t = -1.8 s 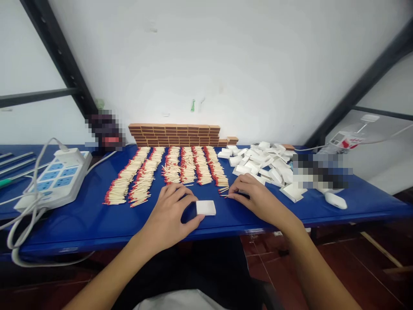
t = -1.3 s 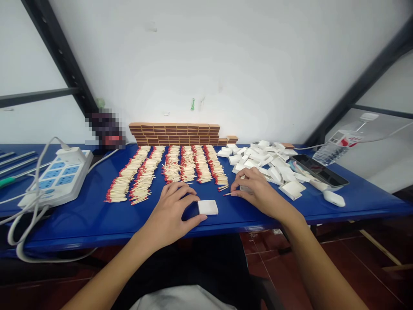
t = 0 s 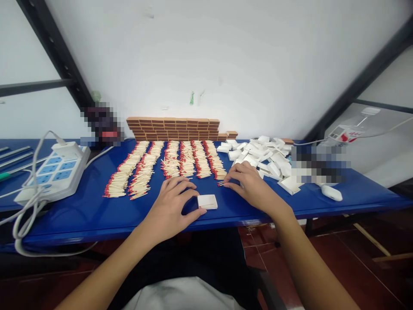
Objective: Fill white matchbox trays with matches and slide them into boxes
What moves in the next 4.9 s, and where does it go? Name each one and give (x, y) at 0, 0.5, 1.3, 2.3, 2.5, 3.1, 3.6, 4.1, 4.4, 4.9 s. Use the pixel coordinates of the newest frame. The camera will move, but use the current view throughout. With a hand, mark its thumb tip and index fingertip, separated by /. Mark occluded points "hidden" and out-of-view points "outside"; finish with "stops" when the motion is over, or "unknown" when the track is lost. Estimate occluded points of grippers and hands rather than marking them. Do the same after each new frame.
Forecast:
red-tipped wooden match: hidden hidden hidden hidden hidden hidden (219, 180) (206, 200) hidden hidden
right hand: (226, 182)/(225, 185) (224, 182)/(224, 184) (222, 182)/(220, 185) (226, 180)/(225, 183) (226, 180)/(227, 184) (217, 187)/(217, 190) (224, 179)/(224, 182) (210, 197)/(210, 202) (226, 178)/(225, 180) (225, 179)/(226, 181)

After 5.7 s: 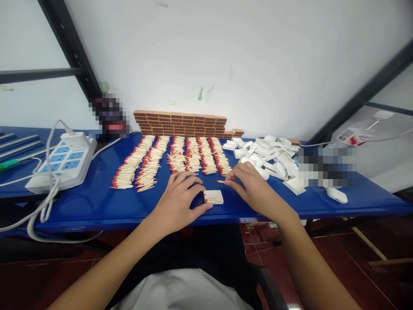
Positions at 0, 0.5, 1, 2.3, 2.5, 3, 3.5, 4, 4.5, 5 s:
right hand: (225, 181)/(227, 185) (232, 173)/(232, 176) (230, 176)/(231, 180) (223, 181)/(224, 184) (229, 176)/(229, 180) (228, 175)/(227, 177) (227, 176)/(228, 178) (228, 178)/(230, 182) (226, 177)/(227, 181) (229, 176)/(231, 178)

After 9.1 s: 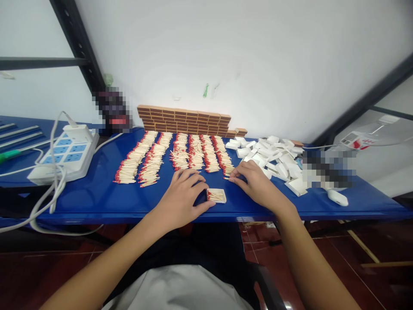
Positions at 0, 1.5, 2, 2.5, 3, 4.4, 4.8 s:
red-tipped wooden match: hidden (228, 175) (224, 184) hidden hidden hidden hidden

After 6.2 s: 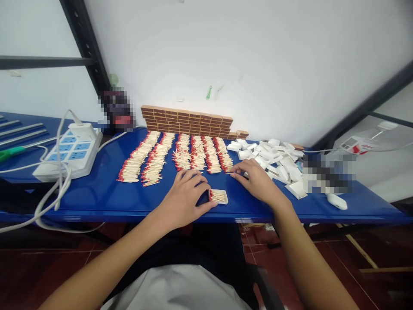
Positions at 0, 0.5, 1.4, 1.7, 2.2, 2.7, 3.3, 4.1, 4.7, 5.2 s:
right hand: (233, 172)/(232, 174) (232, 173)/(232, 176) (232, 172)/(232, 174) (233, 174)/(234, 177) (231, 174)/(232, 177) (230, 175)/(230, 178) (232, 171)/(233, 174) (232, 173)/(234, 176) (228, 179)/(228, 183) (233, 172)/(230, 171)

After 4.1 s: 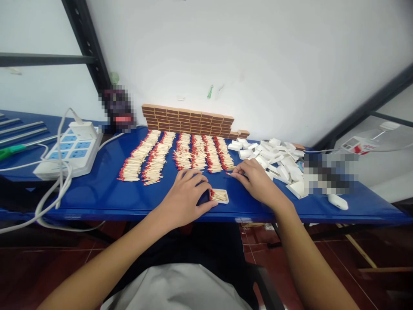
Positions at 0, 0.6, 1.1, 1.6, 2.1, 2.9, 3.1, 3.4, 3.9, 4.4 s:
red-tipped wooden match: hidden hidden hidden hidden hidden (230, 177) (222, 190) (218, 191) hidden hidden
right hand: (232, 173)/(234, 176) (228, 179)/(229, 183) (233, 172)/(230, 171) (231, 174)/(232, 177) (230, 178)/(231, 182) (236, 176)/(238, 180) (230, 187)/(233, 194) (224, 191)/(227, 196) (235, 172)/(232, 171) (232, 173)/(234, 176)

